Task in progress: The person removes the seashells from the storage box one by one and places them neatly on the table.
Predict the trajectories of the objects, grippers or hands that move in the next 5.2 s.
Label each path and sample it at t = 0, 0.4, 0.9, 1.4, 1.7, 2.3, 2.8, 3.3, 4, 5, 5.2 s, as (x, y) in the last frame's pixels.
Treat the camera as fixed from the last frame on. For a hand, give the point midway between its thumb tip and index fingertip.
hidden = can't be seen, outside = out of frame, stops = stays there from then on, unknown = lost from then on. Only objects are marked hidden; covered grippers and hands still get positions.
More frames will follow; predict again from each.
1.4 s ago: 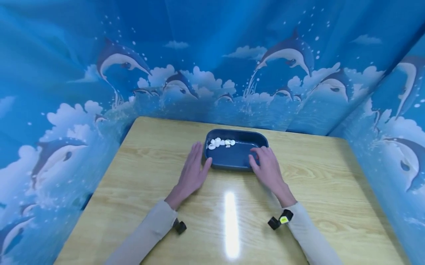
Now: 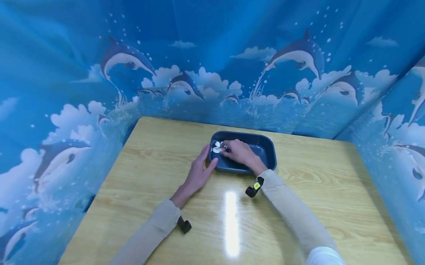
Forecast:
small white seashell: (224, 149) (224, 153) (224, 156) (224, 156) (225, 157) (224, 159) (227, 158) (226, 161) (218, 178) (218, 184) (217, 184)
right hand: (220, 150) (222, 153) (223, 156) (223, 156) (223, 158) (224, 160) (226, 159) (226, 162) (219, 180) (219, 186) (219, 186)

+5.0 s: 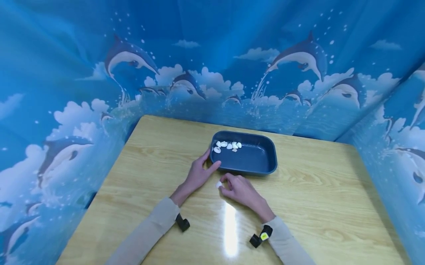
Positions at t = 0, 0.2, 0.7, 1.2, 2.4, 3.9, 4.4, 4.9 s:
right hand: (220, 185) (220, 185) (217, 184) (222, 173) (218, 150) (214, 156) (215, 155) (221, 156)

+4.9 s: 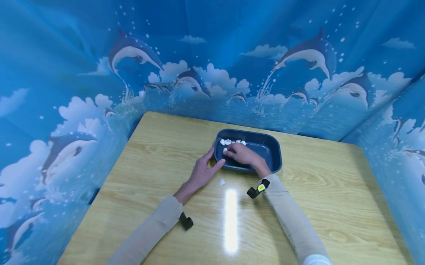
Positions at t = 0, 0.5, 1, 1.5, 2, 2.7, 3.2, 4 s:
small white seashell: (225, 150) (224, 150) (224, 151) (225, 153) (226, 154) (227, 157) (230, 156) (235, 158)
right hand: (225, 155) (227, 150) (223, 151) (224, 152) (225, 154) (227, 158) (230, 157) (235, 160)

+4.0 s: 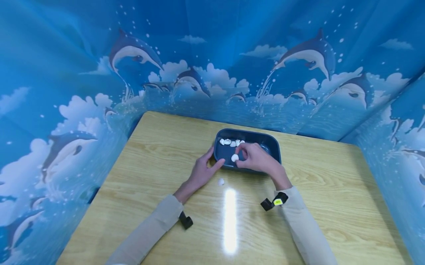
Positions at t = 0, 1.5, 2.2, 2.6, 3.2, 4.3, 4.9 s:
small white seashell: (234, 158) (233, 181) stops
right hand: (235, 159) (233, 183) (230, 187) (230, 186) (229, 184) (238, 155) (234, 146)

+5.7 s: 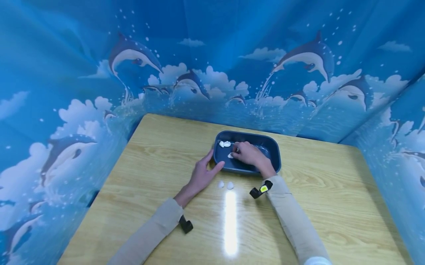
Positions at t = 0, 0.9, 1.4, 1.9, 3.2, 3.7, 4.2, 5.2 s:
small white seashell: (231, 155) (233, 158) (233, 159) (233, 160) (234, 161) (235, 161) (238, 160) (243, 168)
right hand: (231, 154) (231, 159) (232, 159) (231, 161) (232, 163) (233, 162) (237, 161) (242, 169)

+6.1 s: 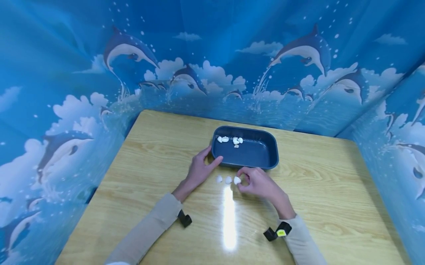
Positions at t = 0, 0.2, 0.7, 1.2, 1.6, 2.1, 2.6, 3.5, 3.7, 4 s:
right hand: (237, 182) (237, 183) (237, 184) (235, 184) (239, 183) (236, 183) (235, 174) (238, 148) (238, 145) (235, 143)

